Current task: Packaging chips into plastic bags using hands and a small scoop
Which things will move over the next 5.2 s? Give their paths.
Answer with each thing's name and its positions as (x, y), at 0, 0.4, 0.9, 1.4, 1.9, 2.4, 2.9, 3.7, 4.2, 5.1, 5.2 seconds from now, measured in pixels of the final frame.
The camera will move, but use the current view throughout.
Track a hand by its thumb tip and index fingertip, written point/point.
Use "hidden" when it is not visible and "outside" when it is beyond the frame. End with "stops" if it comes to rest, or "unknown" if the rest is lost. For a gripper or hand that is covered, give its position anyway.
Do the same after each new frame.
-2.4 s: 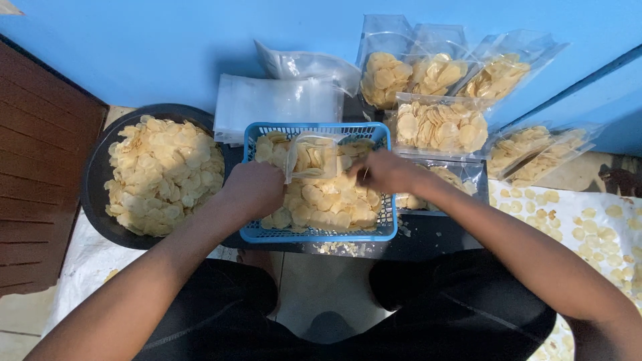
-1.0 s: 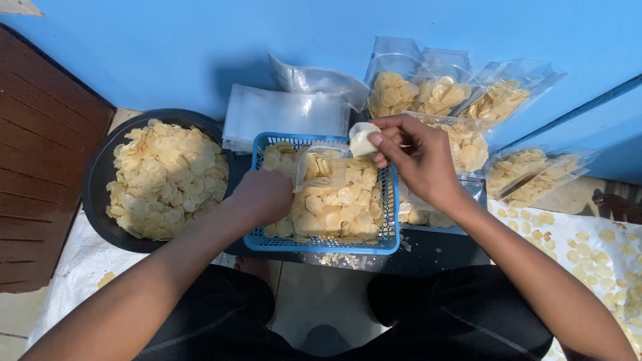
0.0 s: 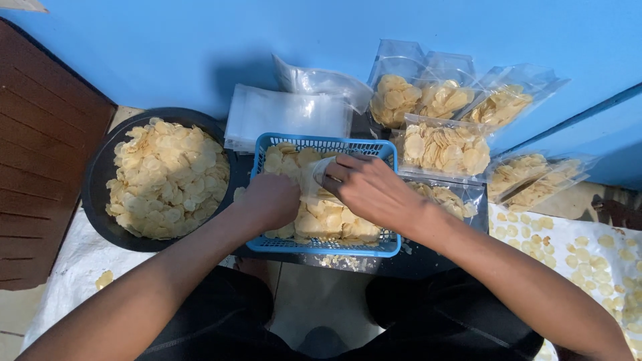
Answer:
pale round chip: hidden hidden hidden hidden (367, 176) (376, 169) (350, 171) hidden hidden hidden hidden
right hand: (331, 184)/(333, 190) (362, 143)/(361, 148) (363, 231)/(368, 218) (365, 194)/(366, 194) (370, 170)/(369, 174) (377, 159)/(375, 155) (354, 165)/(346, 164) (346, 168)/(346, 174) (339, 184)/(332, 184) (353, 185)/(347, 178) (354, 183)/(351, 182)

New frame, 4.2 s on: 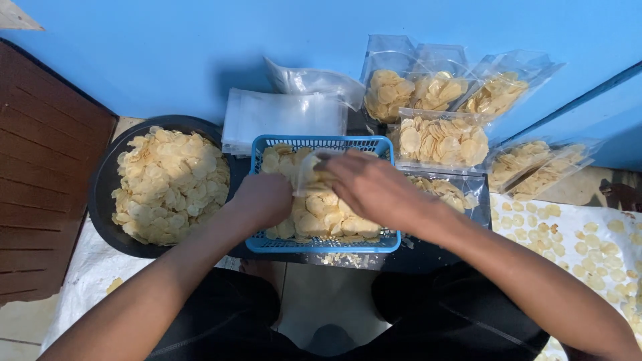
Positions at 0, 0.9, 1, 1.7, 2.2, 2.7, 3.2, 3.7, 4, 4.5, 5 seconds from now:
right hand: (330, 182)/(324, 182) (349, 182)/(343, 175) (351, 180)/(348, 179) (356, 149)/(350, 141) (336, 173)/(334, 180) (334, 161)/(333, 172) (342, 185)/(345, 178) (333, 202)/(340, 197) (338, 187)/(339, 186) (331, 163)/(324, 168) (328, 166)/(334, 174)

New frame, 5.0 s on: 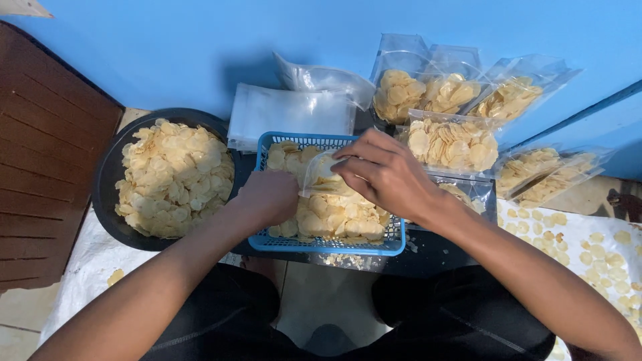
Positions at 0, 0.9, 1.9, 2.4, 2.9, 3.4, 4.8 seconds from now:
pale round chip: hidden hidden hidden (355, 164) (364, 126) (340, 178) hidden
left hand: (294, 190)/(283, 200) (288, 191)/(279, 206) (285, 193)/(273, 211) (286, 189)/(274, 205) (287, 189)/(277, 208) (287, 196)/(278, 209) (284, 187)/(279, 200)
right hand: (337, 166)/(343, 174) (368, 127)/(363, 140) (352, 183)/(348, 181) (359, 160)/(354, 157) (377, 124)/(377, 118) (345, 167)/(352, 174) (364, 205)/(354, 187)

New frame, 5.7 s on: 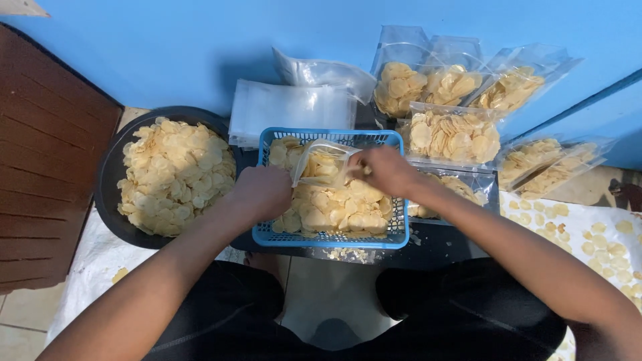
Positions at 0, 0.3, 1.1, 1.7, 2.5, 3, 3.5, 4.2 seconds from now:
clear plastic bag of chips: (321, 178) (327, 179) (320, 185) (323, 172) (356, 151) (339, 150) (334, 141) (345, 160)
pale round chip: (359, 172) (373, 129) hidden hidden hidden hidden hidden hidden
left hand: (288, 182)/(277, 200) (290, 185)/(281, 200) (294, 186)/(287, 196) (294, 182)/(277, 199) (332, 165)/(306, 184) (332, 177)/(306, 194) (320, 155)/(299, 184) (325, 176)/(308, 194)
right hand: (352, 178)/(349, 175) (365, 138)/(367, 129) (322, 171)/(329, 171) (343, 156)/(338, 154) (434, 184)/(454, 154) (376, 204)/(367, 188) (385, 190)/(379, 193) (403, 150)/(395, 143)

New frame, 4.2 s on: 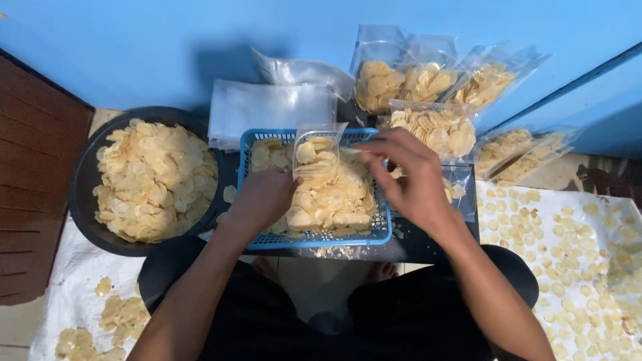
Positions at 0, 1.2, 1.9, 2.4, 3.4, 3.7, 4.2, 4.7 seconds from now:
clear plastic bag of chips: (317, 163) (333, 176) (562, 165) (481, 181) (444, 188) (438, 188) (443, 191) (450, 193)
left hand: (298, 180)/(282, 198) (310, 175)/(306, 165) (417, 167)/(419, 153) (378, 192)/(378, 180) (392, 217)/(394, 204) (395, 215)/(395, 203) (394, 220)/(394, 208) (390, 214)/(395, 203)
right hand: (363, 154)/(355, 149) (359, 204)/(398, 117) (512, 139)/(506, 134) (503, 181)/(494, 175) (467, 171)/(465, 183) (464, 174)/(462, 182) (466, 174)/(464, 179) (464, 174)/(464, 176)

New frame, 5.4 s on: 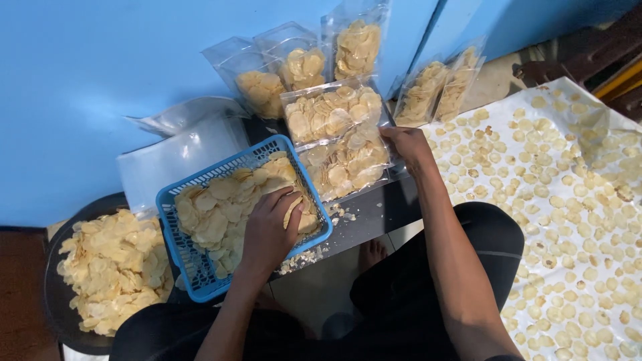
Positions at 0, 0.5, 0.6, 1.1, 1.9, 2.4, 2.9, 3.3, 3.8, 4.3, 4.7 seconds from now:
clear plastic bag of chips: (344, 162) (333, 169) stops
empty clear plastic bag: hidden hidden hidden (103, 200) (111, 198) (74, 236) (127, 228) (150, 225) (134, 232) (155, 219) (115, 239)
left hand: (301, 207)/(302, 196) (320, 306)/(320, 320) (307, 320)/(308, 324) (255, 246)/(254, 241) (145, 203)/(161, 221) (215, 205)/(185, 193) (260, 215)/(243, 202) (245, 218)/(251, 214) (232, 211)/(235, 220) (253, 208)/(252, 225) (211, 266)/(214, 275)
right hand: (382, 129)/(382, 134) (380, 112)/(394, 109) (387, 113)/(405, 108) (260, 146)/(264, 139) (209, 126)/(209, 129) (196, 216)/(189, 208) (259, 218)/(256, 210) (242, 217)/(246, 199) (237, 243)/(232, 230) (250, 217)/(236, 210) (200, 259)/(161, 217)

